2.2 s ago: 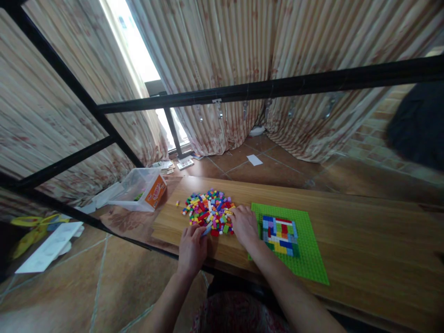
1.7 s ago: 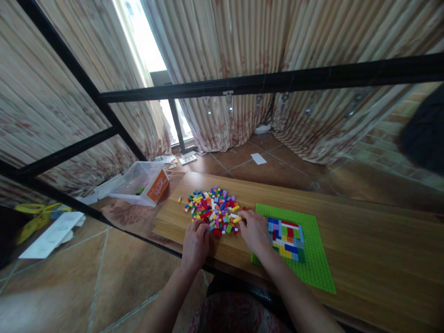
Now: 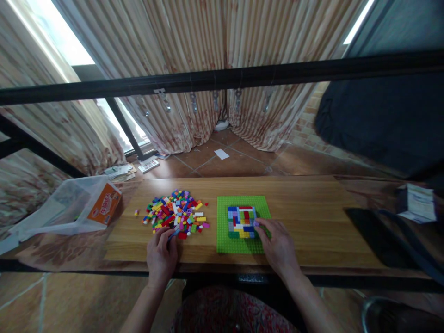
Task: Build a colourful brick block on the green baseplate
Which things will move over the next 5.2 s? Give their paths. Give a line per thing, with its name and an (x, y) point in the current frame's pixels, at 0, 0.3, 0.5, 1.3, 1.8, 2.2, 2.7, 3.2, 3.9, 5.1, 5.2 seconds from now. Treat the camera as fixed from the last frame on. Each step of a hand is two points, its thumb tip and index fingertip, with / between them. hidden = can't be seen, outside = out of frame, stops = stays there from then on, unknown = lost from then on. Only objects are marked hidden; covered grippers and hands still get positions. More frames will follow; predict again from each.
small lilac brick: (256, 223) (244, 221) (243, 221) hidden hidden hidden hidden hidden hidden hidden hidden
small lilac brick: hidden hidden hidden hidden hidden hidden hidden hidden (205, 234) (244, 221) (244, 221)
left hand: (174, 236)/(174, 232) (174, 236)/(174, 232) (174, 236)/(174, 232) (175, 236)/(175, 232) (175, 237)/(176, 232) (175, 238)/(176, 233) (173, 239)/(176, 234) (173, 239)/(176, 234) (206, 237)/(209, 241) (206, 238)/(209, 236) (206, 238)/(209, 236)
right hand: (257, 227)/(254, 222) (245, 223)/(243, 218) (245, 223)/(242, 217) (244, 217)/(248, 209) (244, 218)/(248, 208) (234, 215)/(235, 207) (190, 196)/(190, 195) (185, 195)/(185, 197) (208, 235)/(206, 235) (249, 219)/(246, 219) (249, 219)/(246, 219)

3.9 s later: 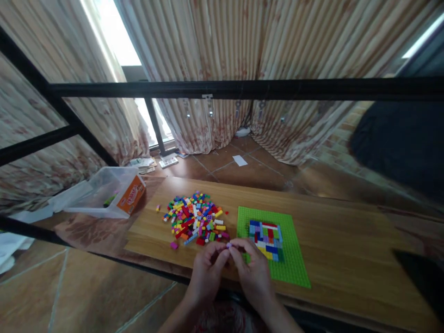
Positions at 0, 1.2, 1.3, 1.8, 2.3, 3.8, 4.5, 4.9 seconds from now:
small lilac brick: (228, 246) (269, 238) (268, 239) (272, 239) (277, 240) hidden hidden hidden
left hand: (230, 249)/(232, 254) (226, 249)/(228, 247) (226, 249)/(228, 247) (226, 250)/(229, 247) (226, 250)/(229, 247) (221, 254)/(226, 252) (194, 255)/(198, 252) (195, 250)/(197, 246)
right hand: (232, 248)/(228, 247) (275, 238)/(269, 236) (275, 238)/(270, 236) (275, 242)/(273, 237) (281, 244)/(279, 236) (275, 238)/(275, 233) (207, 246)/(204, 241) (203, 244)/(202, 243)

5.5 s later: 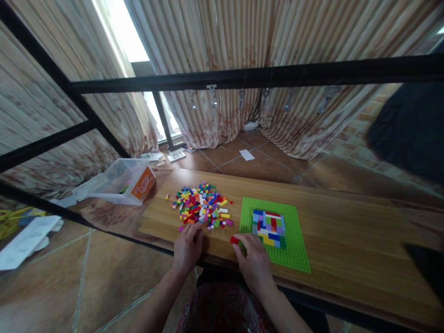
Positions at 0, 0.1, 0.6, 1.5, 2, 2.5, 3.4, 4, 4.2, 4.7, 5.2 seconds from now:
red brick: (234, 240) (227, 239) (218, 230) stops
small orange brick: hidden hidden (183, 227) (220, 229) (273, 252) (274, 228) stops
left hand: (202, 232)/(204, 228) (200, 234)/(202, 230) (184, 231)/(183, 226) (219, 232)/(221, 230) (268, 251)/(274, 253) (263, 240)/(268, 227) (269, 246)/(275, 228) (270, 247)/(274, 229) (269, 246)/(274, 228) (268, 243)/(274, 230) (263, 249)/(267, 227)
right hand: (236, 243)/(233, 238) (230, 242)/(226, 238) (219, 231)/(218, 228) (240, 244)/(236, 239) (272, 254)/(265, 244) (276, 233)/(274, 224) (280, 230)/(274, 228) (281, 224)/(279, 217) (282, 223)/(282, 216) (280, 222)/(279, 216) (296, 221)/(290, 217)

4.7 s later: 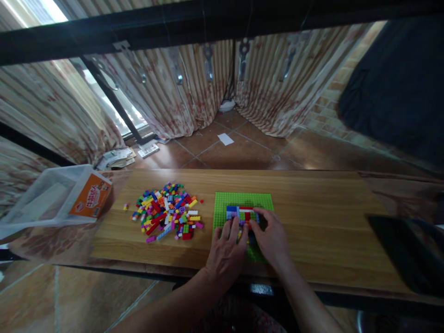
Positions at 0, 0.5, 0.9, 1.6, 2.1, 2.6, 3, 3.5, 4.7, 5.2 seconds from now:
red brick: (187, 236) (187, 236) (187, 236) (185, 235) (183, 238) (199, 246) (240, 262) (263, 234) (257, 231) (257, 230)
left hand: (242, 244)/(247, 227) (236, 252)/(238, 228) (209, 265)/(215, 246) (186, 239)/(185, 230) (185, 238)/(186, 234) (197, 251)/(200, 236) (236, 269)/(242, 246) (236, 252)/(243, 235) (240, 253)/(252, 230) (249, 247)/(257, 230)
right hand: (252, 218)/(252, 210) (268, 216)/(263, 210) (233, 200)/(236, 187) (265, 204)/(258, 200) (280, 235)/(273, 232) (238, 261)/(232, 247) (245, 268)/(237, 259) (268, 237)/(264, 229) (261, 232)/(260, 225) (261, 235)/(255, 229)

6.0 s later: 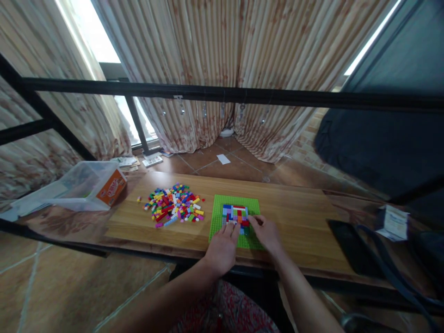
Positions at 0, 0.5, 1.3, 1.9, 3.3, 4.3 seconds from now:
tiny red brick: hidden hidden hidden (195, 223) (247, 220) hidden
left hand: (232, 247)/(241, 226) (186, 232)/(191, 226) stops
right hand: (250, 217)/(250, 219) (245, 220)/(253, 220) (194, 222)/(192, 223) (196, 224)/(193, 226) (249, 219)/(247, 220) (248, 217)/(248, 219)

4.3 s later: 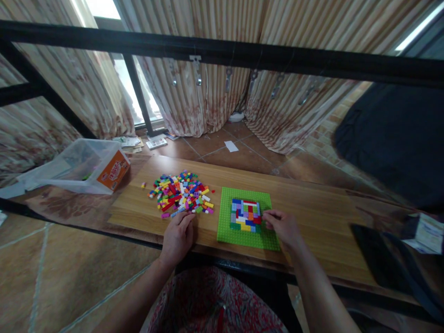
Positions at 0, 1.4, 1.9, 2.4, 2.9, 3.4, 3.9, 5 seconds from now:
green baseplate with brick block: (246, 216) (250, 216) (265, 217) (256, 216) (245, 208) stops
left hand: (192, 222)/(197, 216) (225, 245)/(233, 232) (246, 265)/(256, 256) (172, 227)/(176, 218) (157, 204)/(148, 193) (165, 183)/(162, 175) (159, 183)/(161, 177) (158, 181)/(160, 175)
right hand: (263, 213)/(261, 215) (269, 236)/(266, 231) (270, 209)/(277, 199) (248, 218)/(246, 198) (227, 206)/(224, 190) (184, 175)/(183, 169) (183, 180)/(180, 180) (166, 179)/(167, 181)

